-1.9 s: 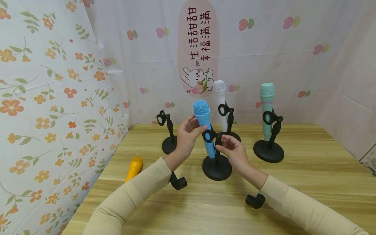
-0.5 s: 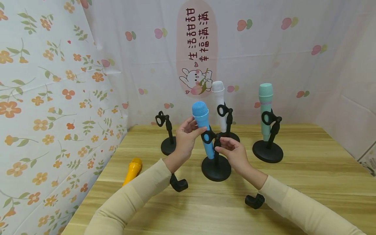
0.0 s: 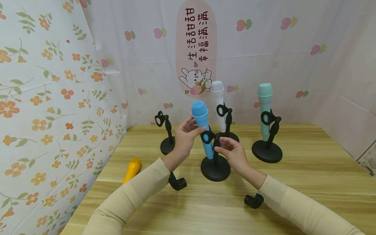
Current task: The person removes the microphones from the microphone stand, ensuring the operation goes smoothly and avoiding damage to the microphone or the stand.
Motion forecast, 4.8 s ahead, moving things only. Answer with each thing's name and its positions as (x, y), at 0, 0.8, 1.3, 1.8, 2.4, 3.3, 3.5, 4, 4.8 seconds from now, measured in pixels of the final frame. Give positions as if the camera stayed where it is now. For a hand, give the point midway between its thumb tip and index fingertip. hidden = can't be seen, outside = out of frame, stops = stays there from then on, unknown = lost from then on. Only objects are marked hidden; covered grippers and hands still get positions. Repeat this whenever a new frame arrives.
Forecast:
blue microphone: (204, 130) (205, 129) (205, 127) (205, 124) (203, 120) (200, 118) (199, 117) (197, 117) (194, 115)
left hand: (203, 120) (203, 119) (203, 117) (202, 114) (200, 109) (196, 106) (195, 105) (193, 105) (187, 102)

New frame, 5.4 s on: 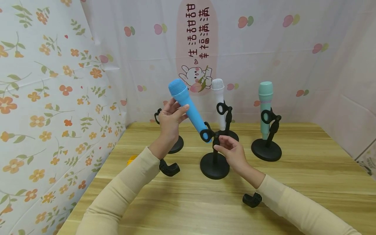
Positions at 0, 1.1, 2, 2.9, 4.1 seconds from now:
blue microphone: (192, 112) (189, 109) (186, 107) (181, 105) (172, 108)
left hand: (185, 100) (181, 97) (178, 94) (171, 94) (163, 96)

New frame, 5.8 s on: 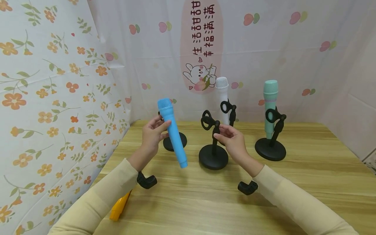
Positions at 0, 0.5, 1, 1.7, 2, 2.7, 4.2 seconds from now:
blue microphone: (174, 133) (172, 142) (169, 152) (166, 164) (164, 169) (161, 176) (157, 185)
black microphone stand: (214, 144) (212, 139) (209, 135) (205, 130) (204, 128) (201, 127) (200, 126)
left hand: (169, 118) (169, 125) (168, 133) (167, 145) (166, 149) (165, 157) (161, 166)
right hand: (218, 130) (216, 124) (213, 120) (208, 114) (206, 113) (203, 111) (201, 111)

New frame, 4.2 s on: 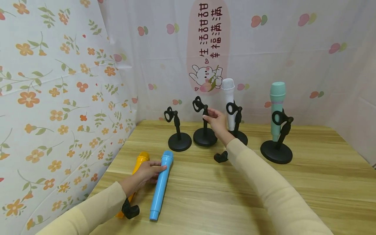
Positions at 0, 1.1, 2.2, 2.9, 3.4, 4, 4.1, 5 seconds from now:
left hand: (166, 166) (165, 167) (164, 167) (164, 167) (164, 167) (162, 165) (162, 165) (170, 149)
right hand: (206, 112) (205, 114) (205, 114) (205, 114) (205, 114) (207, 114) (207, 114) (215, 118)

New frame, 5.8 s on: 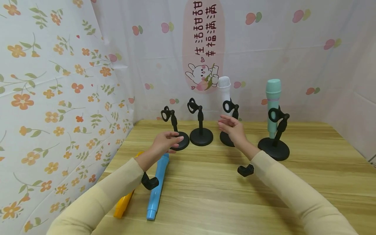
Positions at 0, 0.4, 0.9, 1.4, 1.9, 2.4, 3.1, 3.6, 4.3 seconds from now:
left hand: (183, 136) (191, 130) (202, 123) (213, 116) (219, 107) (223, 99) (223, 92) (227, 92) (227, 91)
right hand: (221, 119) (228, 119) (240, 119) (245, 118) (244, 117) (242, 114) (241, 111) (238, 111) (237, 111)

